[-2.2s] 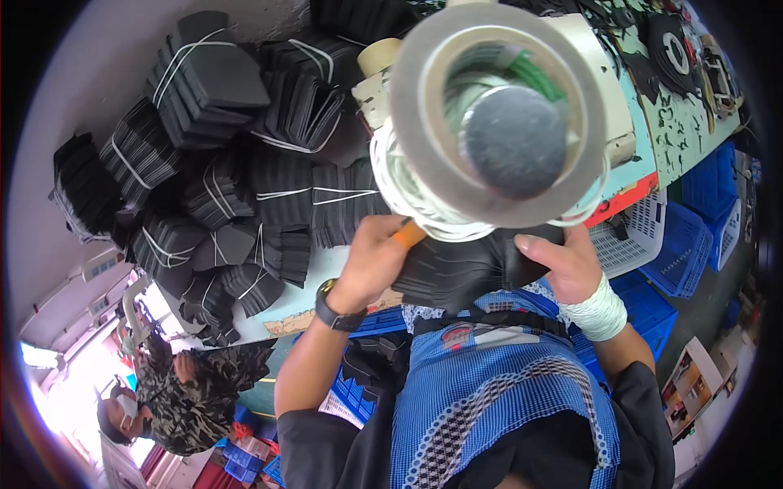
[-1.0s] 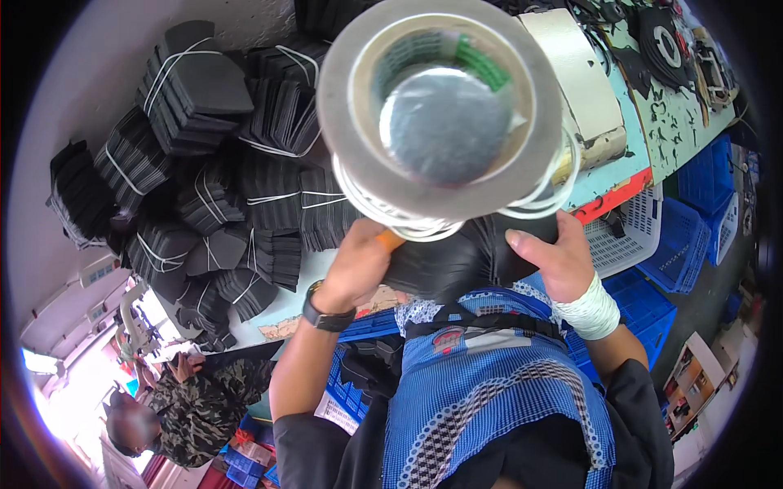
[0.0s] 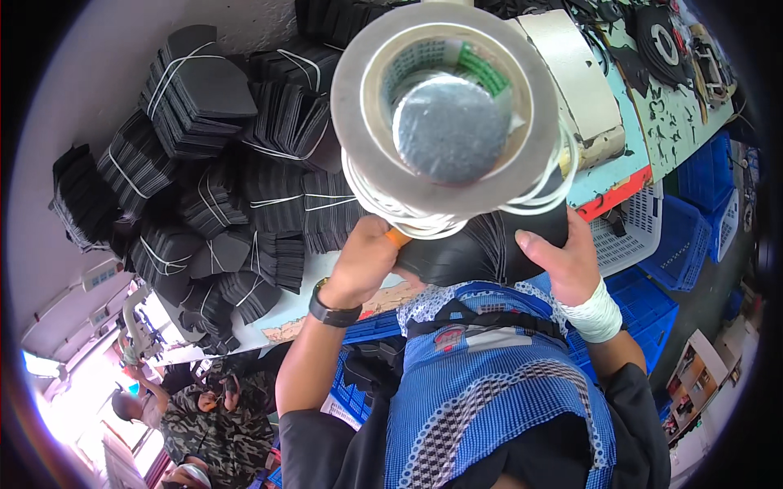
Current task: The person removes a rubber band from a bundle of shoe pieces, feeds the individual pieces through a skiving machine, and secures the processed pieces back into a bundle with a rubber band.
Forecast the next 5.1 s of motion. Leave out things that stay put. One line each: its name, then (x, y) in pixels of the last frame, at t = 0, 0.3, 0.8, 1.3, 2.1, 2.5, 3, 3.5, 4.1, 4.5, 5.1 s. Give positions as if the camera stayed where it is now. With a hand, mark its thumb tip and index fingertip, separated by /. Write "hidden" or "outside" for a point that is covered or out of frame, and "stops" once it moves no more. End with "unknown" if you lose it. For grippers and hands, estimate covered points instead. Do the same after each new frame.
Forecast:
stack of black shoe pieces: (480, 248) (487, 245) (489, 234) (505, 216) (446, 286) (409, 257) hidden hidden (478, 334) (450, 293) hidden
left hand: (416, 224)/(426, 217) (412, 229)/(416, 216) (407, 223)/(418, 232) (425, 211)/(433, 225) (426, 284)/(424, 258) (395, 219)/(390, 212) (377, 231)/(383, 212) (391, 249)/(390, 234) (443, 339)/(452, 303) (422, 275)/(414, 270) (390, 231)/(385, 205)
right hand: (522, 237)/(521, 207) (523, 237)/(523, 207) (518, 240)/(520, 209) (527, 233)/(524, 204) (478, 271)/(483, 233) (529, 204)/(507, 213) (544, 125)/(540, 113) (503, 181)/(490, 153) (497, 342)/(477, 303) (477, 311)/(482, 280) (515, 194)/(505, 166)

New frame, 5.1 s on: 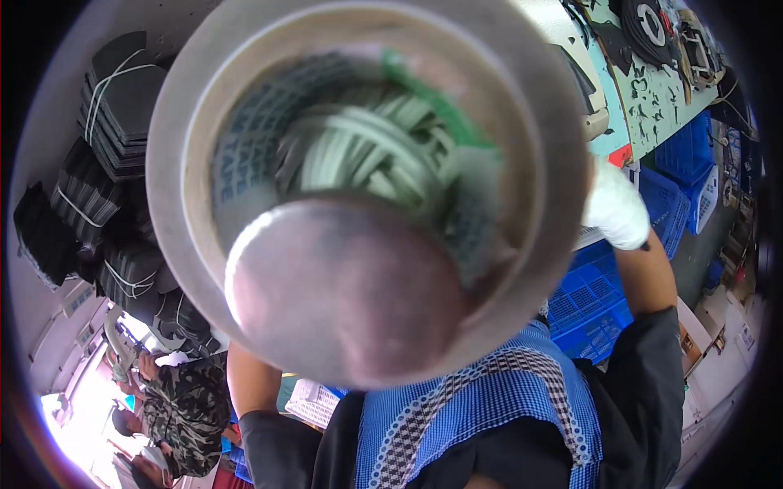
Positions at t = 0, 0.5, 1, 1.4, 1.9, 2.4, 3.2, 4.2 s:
stack of black shoe pieces: hidden hidden (462, 318) (449, 334) (424, 306) (377, 296) hidden (453, 315)
left hand: (355, 226)/(349, 197) (384, 230)/(361, 223) (423, 314)/(419, 283) (417, 360)/(420, 313) (402, 278)/(401, 248) (357, 216)/(354, 222) (374, 229)/(365, 213) (392, 304)/(395, 308)
right hand: (491, 187)/(480, 155) (491, 191)/(477, 180) (491, 336)/(459, 277) (452, 372)/(475, 290) (465, 326)/(465, 245) (472, 182)/(464, 138) (508, 195)/(494, 173) (517, 150)/(533, 134)

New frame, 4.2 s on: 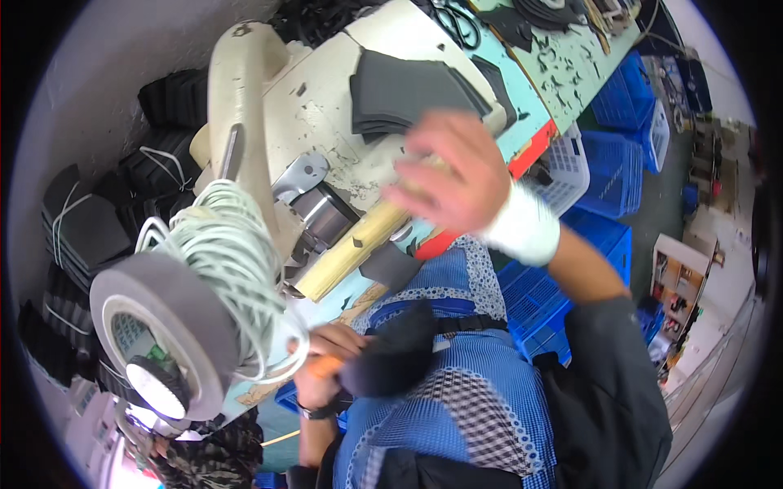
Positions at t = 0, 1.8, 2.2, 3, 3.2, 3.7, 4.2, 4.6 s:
left hand: (329, 358)/(340, 358) (264, 277)/(263, 267) (255, 288)/(257, 270) (261, 289)/(260, 276) (270, 293)/(268, 279) (282, 311)/(276, 295) (286, 322)/(278, 307) (284, 323)/(275, 309)
right hand: (400, 187)/(409, 167) (394, 257)/(396, 232) (413, 145)/(417, 140) (396, 242)/(392, 227) (408, 251)/(403, 237) (384, 250)/(368, 248) (394, 237)/(378, 232) (394, 247)/(381, 238)

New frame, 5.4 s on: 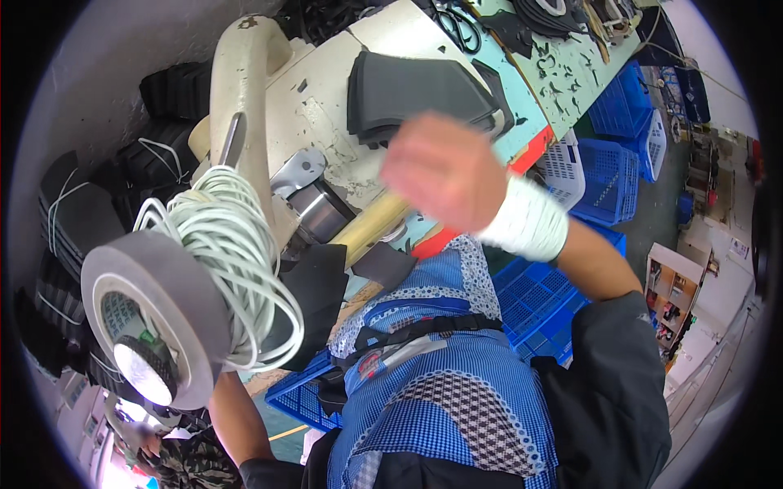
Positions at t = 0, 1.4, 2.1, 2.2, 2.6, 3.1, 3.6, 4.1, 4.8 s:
stack of black shoe pieces: (308, 306) hidden hidden (315, 335) (307, 333) (307, 327) (295, 343) (296, 337) (312, 294)
left hand: (257, 282)/(254, 276) (281, 335)/(281, 329) (283, 291)/(282, 292) (288, 295)/(285, 298) (283, 293)/(278, 296) (283, 290)/(281, 289) (255, 273)/(255, 257) (271, 268)/(269, 260) (272, 272)/(268, 279)
right hand: (395, 179)/(392, 167) (429, 176)/(395, 150) (406, 165)/(415, 126) (403, 152)/(408, 99) (416, 138)/(386, 74) (403, 134)/(349, 67) (359, 239)/(348, 217) (393, 200)/(394, 189) (400, 125)/(394, 70)

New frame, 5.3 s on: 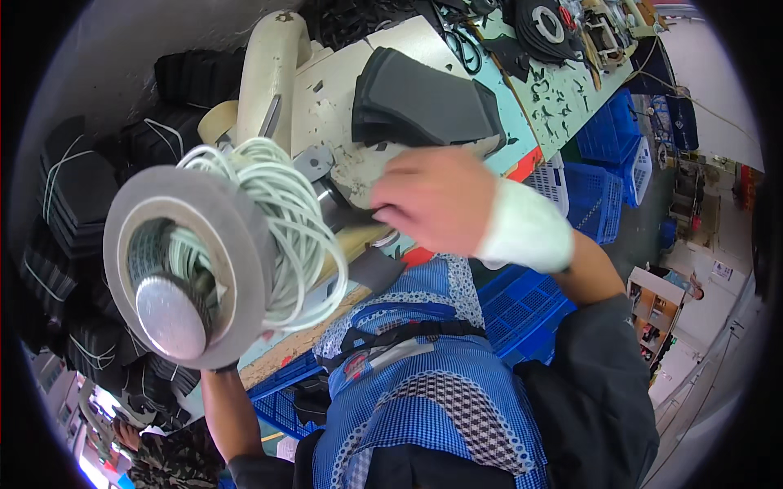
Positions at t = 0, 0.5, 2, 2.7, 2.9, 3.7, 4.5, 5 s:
stack of black shoe pieces: (422, 104) (422, 104) (422, 104) (422, 104) (422, 104) (447, 114) (362, 350) (282, 419)
left hand: (287, 289)/(291, 298) (216, 353)/(162, 200) (356, 355)/(359, 342) (259, 276)/(270, 267) (311, 292)/(315, 303) (419, 119)/(396, 95) (326, 312)/(380, 268) (220, 408)/(238, 338)
right hand: (390, 215)/(392, 198) (401, 241)/(412, 232) (394, 372)/(404, 347) (352, 230)/(340, 201) (407, 194)/(413, 181) (474, 78)/(455, 71) (506, 275)/(504, 273) (300, 422)/(289, 324)

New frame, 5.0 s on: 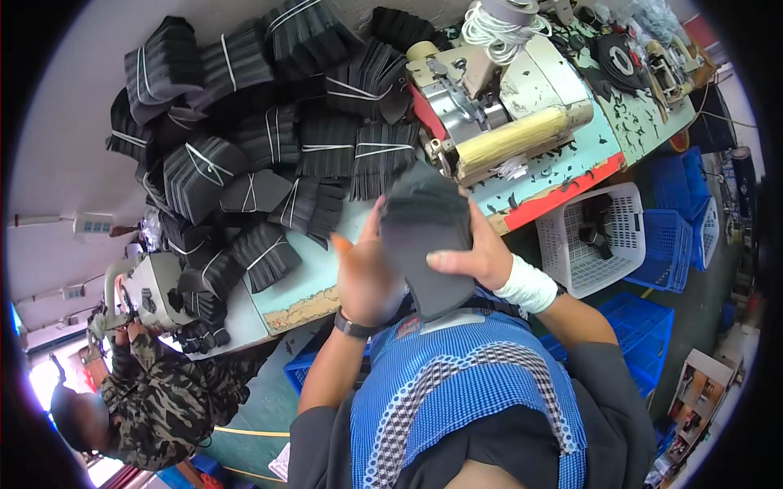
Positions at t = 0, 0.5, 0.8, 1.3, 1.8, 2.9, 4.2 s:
stack of black shoe pieces: (428, 238) (418, 287) (454, 263) (580, 266) (645, 326) (638, 393) (619, 379)
white rubber band: hidden hidden hidden hidden (584, 284) (614, 388) (611, 377)
left hand: (345, 233)/(389, 193) (428, 336)/(393, 253) (450, 276)/(443, 230) (511, 325)/(525, 318) (574, 244)/(570, 251) (630, 402)/(628, 361) (618, 354)/(608, 353)
right hand: (433, 269)/(449, 184) (429, 324)/(428, 243) (466, 272)/(450, 230) (561, 259)/(555, 230) (615, 332)/(634, 286) (634, 350)/(619, 368) (609, 386)/(603, 381)

